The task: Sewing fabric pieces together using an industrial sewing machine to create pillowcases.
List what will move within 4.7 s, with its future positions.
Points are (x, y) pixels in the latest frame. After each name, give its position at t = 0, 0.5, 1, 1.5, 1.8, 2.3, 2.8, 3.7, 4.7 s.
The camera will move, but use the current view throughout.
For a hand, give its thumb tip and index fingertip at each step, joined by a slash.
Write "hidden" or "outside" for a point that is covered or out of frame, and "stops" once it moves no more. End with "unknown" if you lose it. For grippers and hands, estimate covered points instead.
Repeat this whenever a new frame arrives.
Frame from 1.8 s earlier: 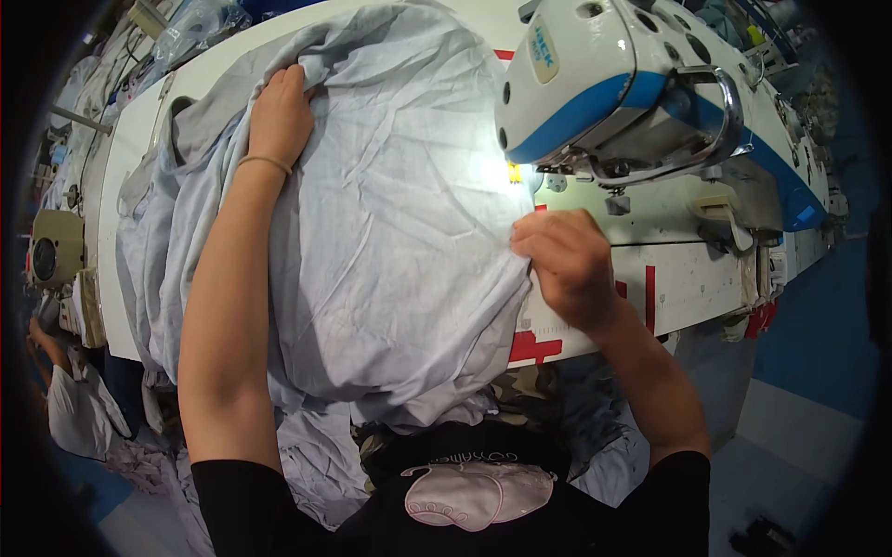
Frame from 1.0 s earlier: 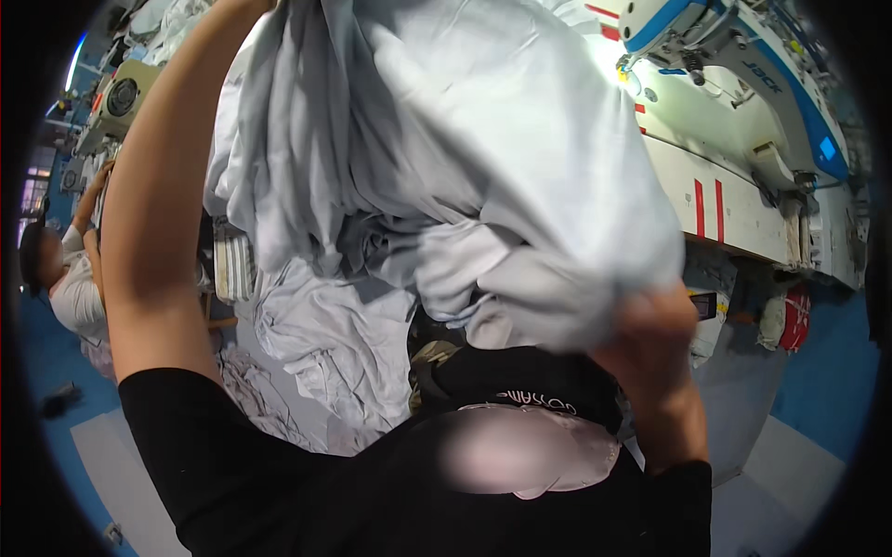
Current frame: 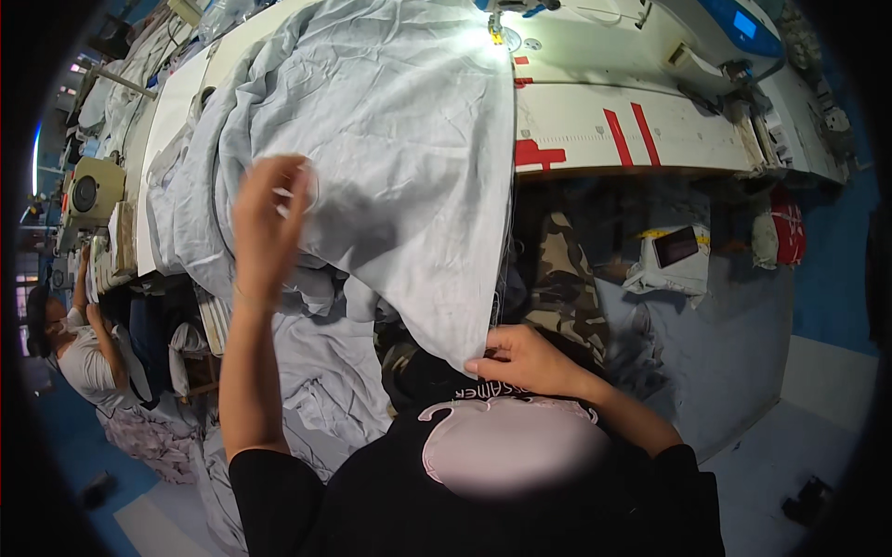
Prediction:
light gray fabric piece: (355, 167) (356, 176) (374, 174) (380, 151) (384, 130) (385, 111) (382, 111) (363, 196) (370, 170)
left hand: (305, 181)/(301, 166) (474, 336)/(464, 328) (495, 349)/(495, 340) (341, 169)/(338, 163) (348, 117)/(343, 114) (365, 62)/(359, 59) (355, 33)/(348, 32) (207, 66)/(188, 65) (443, 251)/(434, 238)
right hand: (467, 367)/(463, 362) (547, 343)/(536, 344) (513, 289)/(500, 278) (533, 307)/(519, 304) (527, 281)/(517, 278) (543, 198)/(526, 193) (529, 120)/(505, 114) (479, 374)/(457, 323) (487, 369)/(486, 358)

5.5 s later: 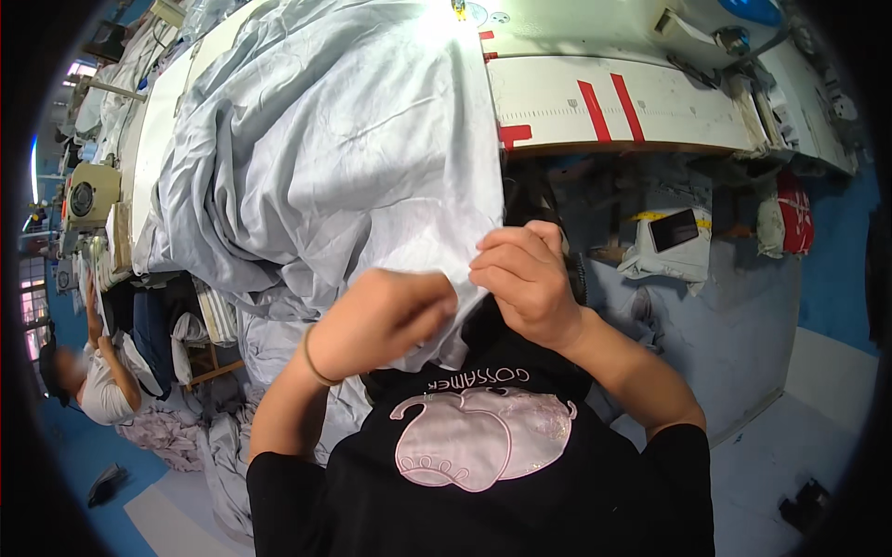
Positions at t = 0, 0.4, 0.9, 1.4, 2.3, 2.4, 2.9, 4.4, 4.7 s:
light gray fabric piece: (341, 167) (349, 151) (357, 128) (358, 108) (352, 142) (343, 155) (338, 164) (274, 176) (275, 170)
left hand: (438, 300)/(436, 294) (287, 171)/(273, 156) (285, 120)/(282, 113) (294, 54)/(290, 47) (283, 83)/(267, 72) (260, 170)/(251, 158) (219, 86)/(207, 72) (289, 232)/(290, 227) (290, 225)/(300, 225)
right hand: (492, 277)/(479, 276) (517, 280)/(500, 277) (506, 262)/(501, 260) (505, 171)/(492, 166) (544, 154)/(527, 126) (523, 213)/(533, 181) (444, 304)/(436, 290) outside outside

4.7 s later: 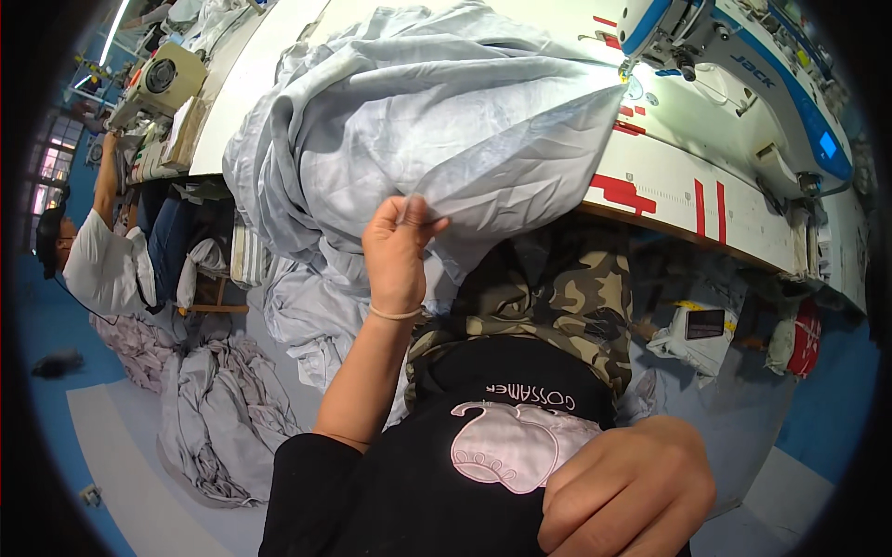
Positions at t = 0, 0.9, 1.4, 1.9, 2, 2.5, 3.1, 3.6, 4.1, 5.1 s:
light gray fabric piece: (411, 139) (402, 141) (396, 145) (393, 146) (396, 148) (450, 173) (475, 153) (489, 138) (496, 119) (483, 62)
left hand: (419, 199)/(425, 203) (399, 191)/(401, 188) (422, 213)/(408, 198) (444, 233)/(417, 207) (450, 242)/(429, 219) (546, 312)/(568, 302) (408, 145)/(402, 143) (426, 76)/(422, 68) (445, 45)/(439, 39) outside
right hand: outside outside (538, 396)/(507, 387) (534, 259)/(514, 229) (529, 250)/(508, 214) (603, 341)/(592, 339) (590, 357)/(586, 354) (603, 315)/(601, 311) (634, 257)/(628, 251) (643, 149)/(631, 140)

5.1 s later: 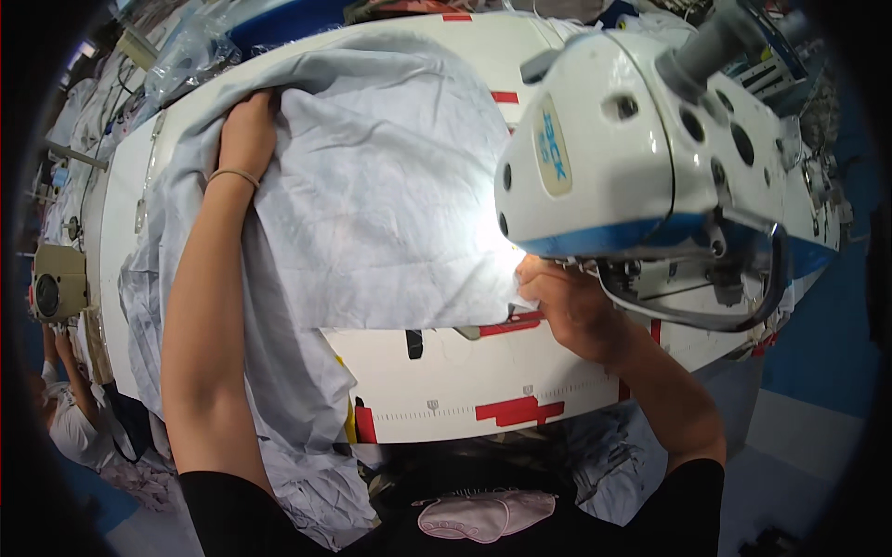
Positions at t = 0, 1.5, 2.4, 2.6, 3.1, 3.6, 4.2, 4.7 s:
light gray fabric piece: (328, 209) (312, 230) (296, 262) (287, 253) (295, 269) (348, 391) (372, 363) (396, 365)
left hand: (266, 108)/(268, 96) (483, 306)/(502, 258) (454, 251)/(494, 239) (467, 260)/(495, 245) (286, 355)/(266, 299) (494, 316)/(498, 272) (497, 318)/(518, 271) (476, 303)/(508, 270)
right hand: (551, 293)/(533, 297) (568, 282)/(537, 269) (553, 248)/(547, 242) (563, 242)/(564, 237) (578, 354)/(561, 348) (479, 437)/(477, 399) (579, 417)/(574, 403) (635, 188)/(639, 181)

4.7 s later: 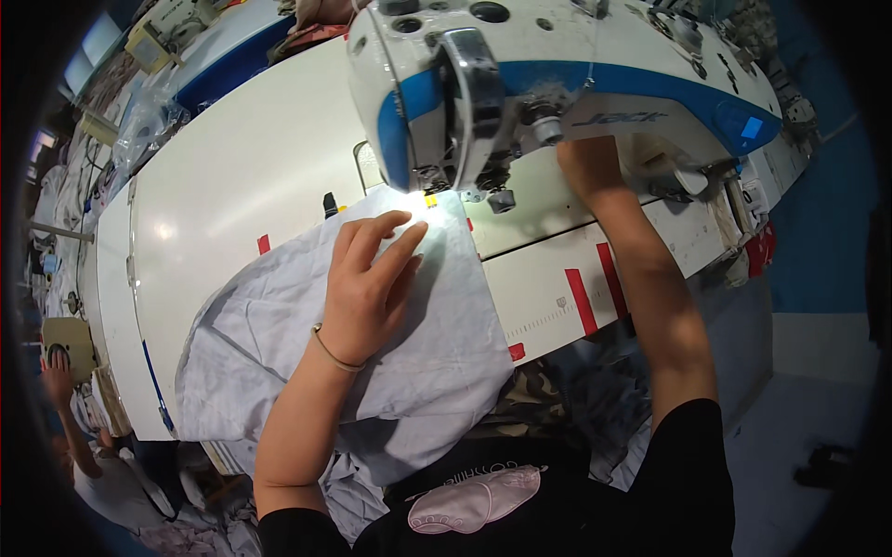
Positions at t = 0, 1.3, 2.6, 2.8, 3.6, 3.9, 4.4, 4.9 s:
light gray fabric piece: (348, 334) (348, 320) (339, 325) (333, 331) (328, 348) (347, 351) (355, 402) (370, 435)
narrow white ribbon: hidden (327, 236) (324, 236) (322, 236) (349, 226) (349, 226) hidden hidden
left hand: (411, 267)/(427, 227) (433, 282)/(429, 224) (443, 281)/(435, 218) (445, 280)/(436, 217) (400, 309)/(390, 259) (284, 393)/(259, 358) (235, 347)/(229, 342) (474, 483)/(497, 468)
right hand: (551, 130)/(554, 123) (523, 167)/(529, 149) (548, 164)/(552, 128) (504, 192)/(506, 167) (559, 210)/(555, 194) (494, 392)/(492, 344) (477, 485)/(460, 470) (492, 489)/(482, 470)

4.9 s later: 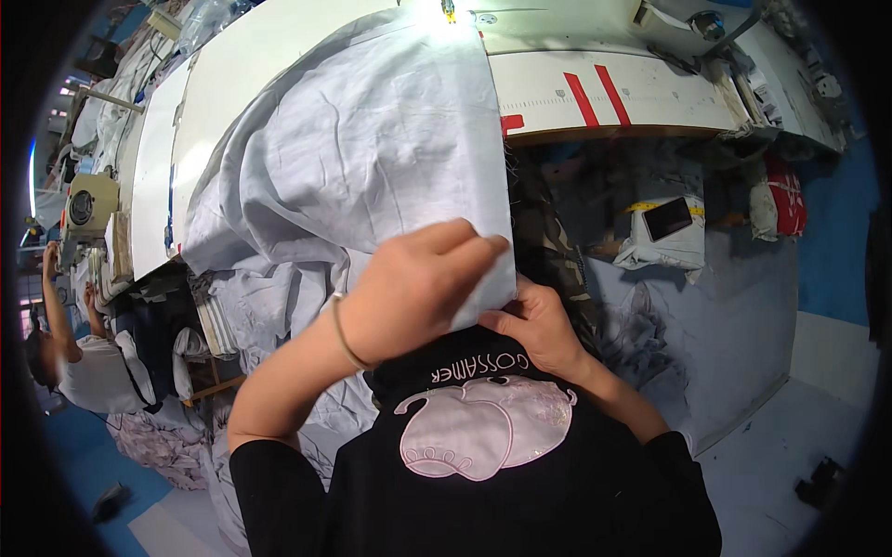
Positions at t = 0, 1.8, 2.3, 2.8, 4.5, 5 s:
light gray fabric piece: (355, 174) (366, 155) (371, 112) (367, 82) (367, 171) (341, 151)
left hand: (456, 266)/(485, 239) (295, 166)/(283, 163) (301, 122)/(296, 119) (305, 68)/(299, 66) (206, 118)/(208, 104) (262, 176)/(254, 177)
right hand: (481, 320)/(473, 294) (529, 256)/(510, 253) (517, 235)/(511, 232) (508, 144)/(497, 140) (523, 358)/(509, 341) (470, 204)/(466, 182)

